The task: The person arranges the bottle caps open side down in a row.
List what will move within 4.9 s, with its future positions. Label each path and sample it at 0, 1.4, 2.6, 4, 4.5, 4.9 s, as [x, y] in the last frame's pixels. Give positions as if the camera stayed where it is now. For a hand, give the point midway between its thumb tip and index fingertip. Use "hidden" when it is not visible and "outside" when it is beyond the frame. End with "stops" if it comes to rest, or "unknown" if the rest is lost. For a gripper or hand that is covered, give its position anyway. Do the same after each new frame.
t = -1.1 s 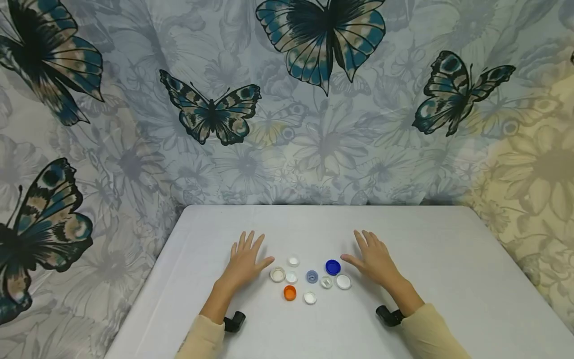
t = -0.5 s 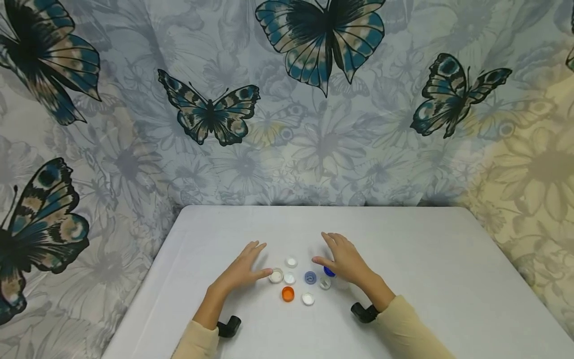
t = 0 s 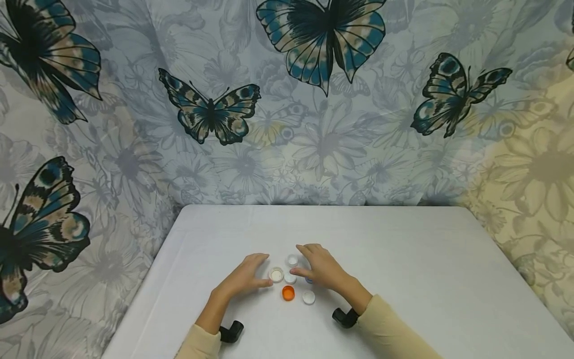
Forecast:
large white bottle cap: [276, 274] [273, 275] [294, 259] [301, 258] [299, 258] [289, 244]
left hand: [278, 270] [279, 279] [299, 261] [307, 257] [305, 260] [294, 248]
right hand: [301, 259] [284, 279] [304, 263] [312, 262] [309, 260] [299, 248]

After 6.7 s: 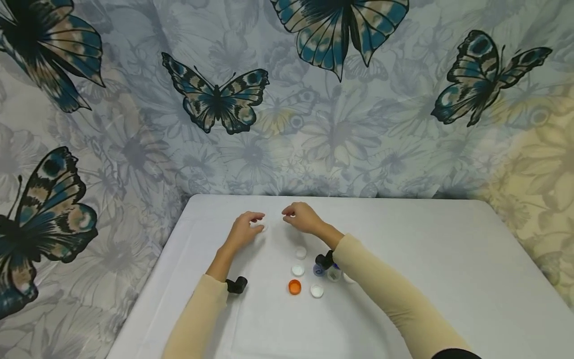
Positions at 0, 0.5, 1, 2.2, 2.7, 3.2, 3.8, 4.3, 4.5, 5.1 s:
small white bottle cap: [300, 252] [300, 252] [300, 252] [304, 247] [313, 249] stops
left hand: [272, 222] [294, 237] [305, 252] [310, 250] [320, 252] [324, 257] [323, 257] [321, 255] stops
right hand: [290, 218] [309, 228] [312, 251] [313, 251] [322, 253] [326, 259] [327, 261] [328, 261] [328, 257] [326, 256]

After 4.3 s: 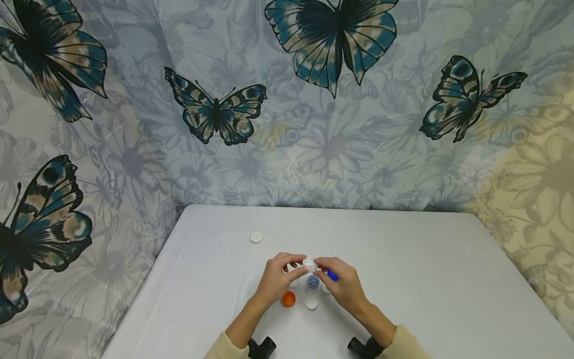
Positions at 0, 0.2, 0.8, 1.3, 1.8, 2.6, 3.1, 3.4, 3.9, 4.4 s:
small white bottle cap: [309, 263] [309, 262] [309, 262] [310, 264] [311, 265] [302, 255] [281, 237] [273, 233] stops
left hand: [316, 265] [316, 263] [315, 262] [317, 266] [319, 269] [308, 258] [288, 239] [280, 235] [276, 237] [279, 239]
right hand: [323, 270] [323, 266] [321, 265] [321, 269] [321, 269] [310, 258] [290, 240] [282, 236] [280, 237] [286, 239]

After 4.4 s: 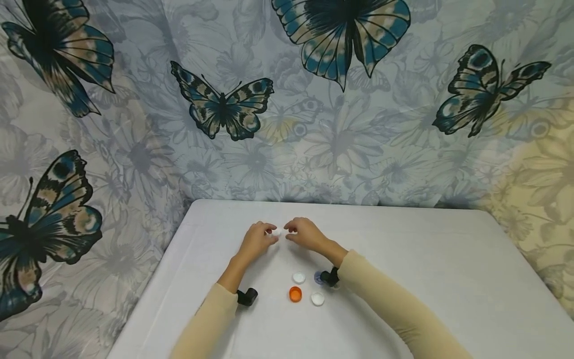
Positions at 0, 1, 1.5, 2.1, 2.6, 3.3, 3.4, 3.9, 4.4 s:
white bottle cap with green logo: [299, 278] [299, 277] [300, 276] [304, 265] [316, 253] stops
left hand: [285, 235] [305, 280] [305, 281] [310, 268] [321, 255] stops
right hand: [293, 235] [310, 281] [310, 281] [313, 270] [325, 256] [329, 257] stops

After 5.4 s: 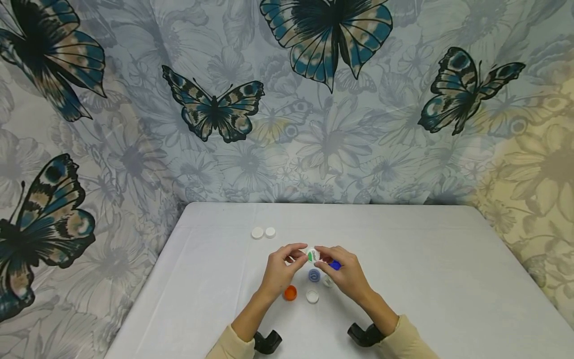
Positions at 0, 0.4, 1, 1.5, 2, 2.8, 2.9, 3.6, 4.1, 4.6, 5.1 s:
white bottle cap with green logo: [312, 255] [313, 256] [310, 253] [302, 245] [292, 232] [281, 231] stops
left hand: [316, 253] [319, 258] [316, 256] [309, 247] [299, 235] [290, 234] [289, 234] [290, 249] [298, 289] [298, 298] [297, 299]
right hand: [324, 258] [324, 260] [320, 257] [311, 248] [301, 234] [290, 234] [290, 234] [299, 236] [303, 281] [302, 297] [302, 298]

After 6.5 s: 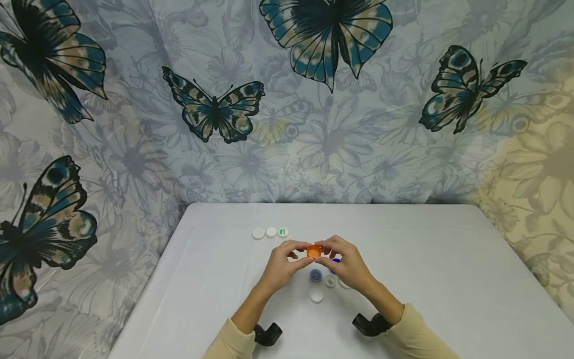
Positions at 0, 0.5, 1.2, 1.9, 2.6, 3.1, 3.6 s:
orange bottle cap: [314, 251] [312, 249] [311, 249] [313, 251] [315, 251] [313, 251] [305, 236]
left hand: [321, 253] [319, 250] [318, 249] [317, 249] [321, 254] [321, 253] [312, 238]
right hand: [323, 255] [325, 256] [325, 253] [325, 254] [325, 255] [324, 254] [314, 238]

